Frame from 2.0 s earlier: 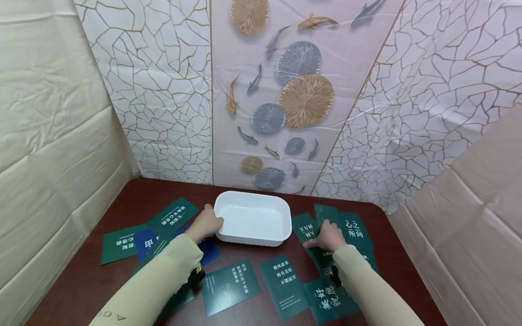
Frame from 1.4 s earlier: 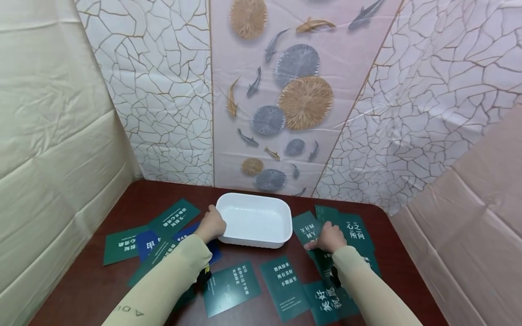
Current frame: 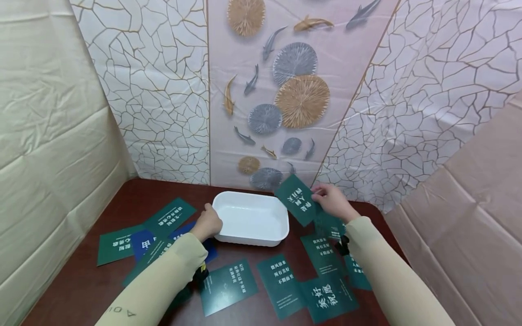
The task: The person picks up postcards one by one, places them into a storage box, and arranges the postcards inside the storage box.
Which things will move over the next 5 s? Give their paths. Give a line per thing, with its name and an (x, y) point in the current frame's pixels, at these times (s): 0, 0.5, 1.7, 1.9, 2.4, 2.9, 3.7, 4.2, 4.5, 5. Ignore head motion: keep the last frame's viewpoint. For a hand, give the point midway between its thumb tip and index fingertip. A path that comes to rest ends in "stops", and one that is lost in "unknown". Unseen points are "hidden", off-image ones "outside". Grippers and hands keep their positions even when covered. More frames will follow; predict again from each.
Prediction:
green postcard reading 你是人间四月天: (299, 200) (267, 205) (255, 224) stops
right hand: (316, 193) (283, 196) (266, 216) (265, 217) (267, 220) (267, 219) (290, 218) (287, 270) (288, 274) (289, 274)

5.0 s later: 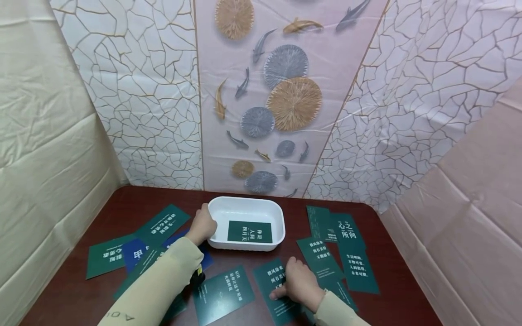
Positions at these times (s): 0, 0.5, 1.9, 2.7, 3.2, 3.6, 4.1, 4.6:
green postcard with three lines of white text: (278, 291) (277, 291) (296, 250) (267, 212) (254, 217) (250, 221) (249, 229) (248, 231)
right hand: (285, 279) (283, 281) (305, 233) (278, 198) (259, 202) (254, 209) (252, 219) (251, 222)

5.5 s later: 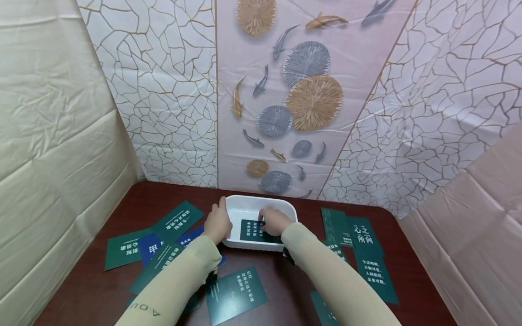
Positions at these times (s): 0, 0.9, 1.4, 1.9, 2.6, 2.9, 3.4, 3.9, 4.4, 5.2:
green postcard reading 心之所向: (364, 237) (364, 237) (361, 235) (361, 235) (361, 235) (361, 235) (362, 235) (363, 235) (364, 236) (363, 222)
right hand: (266, 224) (322, 200) (365, 224) (369, 233) (370, 237) (370, 238) (373, 238) (374, 237) (376, 237) (380, 216)

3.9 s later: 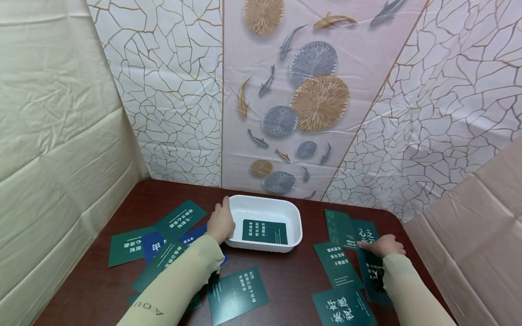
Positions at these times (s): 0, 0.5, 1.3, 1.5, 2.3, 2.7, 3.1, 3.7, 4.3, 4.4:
green postcard reading 心之所向: (368, 238) (368, 239) (368, 224) (356, 214) (301, 208) (280, 212) (268, 221) (265, 227) stops
right hand: (379, 240) (380, 240) (385, 219) (372, 208) (315, 199) (293, 203) (279, 209) (274, 216) (273, 221) (273, 221)

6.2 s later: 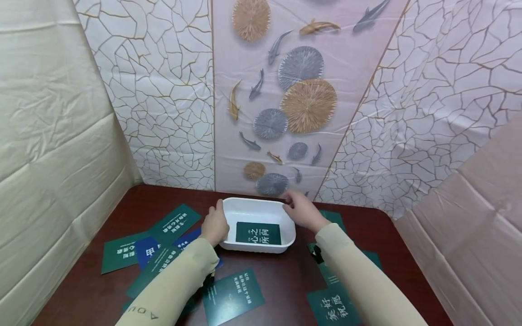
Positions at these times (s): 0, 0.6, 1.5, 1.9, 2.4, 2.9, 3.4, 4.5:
right hand: (288, 201) (330, 211) (338, 227) (338, 229) (338, 229) (338, 230) (338, 229) (347, 217)

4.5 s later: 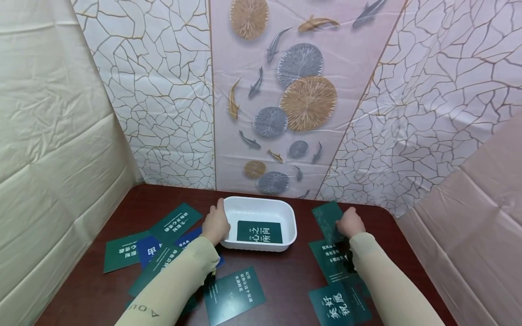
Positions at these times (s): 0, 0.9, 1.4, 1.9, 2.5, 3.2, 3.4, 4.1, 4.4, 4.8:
green postcard with faint small print: (331, 223) (331, 212) (320, 203) (307, 195) (275, 202) (262, 219) (262, 220) (260, 228) stops
right hand: (348, 215) (346, 204) (338, 194) (325, 187) (292, 191) (272, 208) (272, 209) (269, 217) (268, 219) (268, 222)

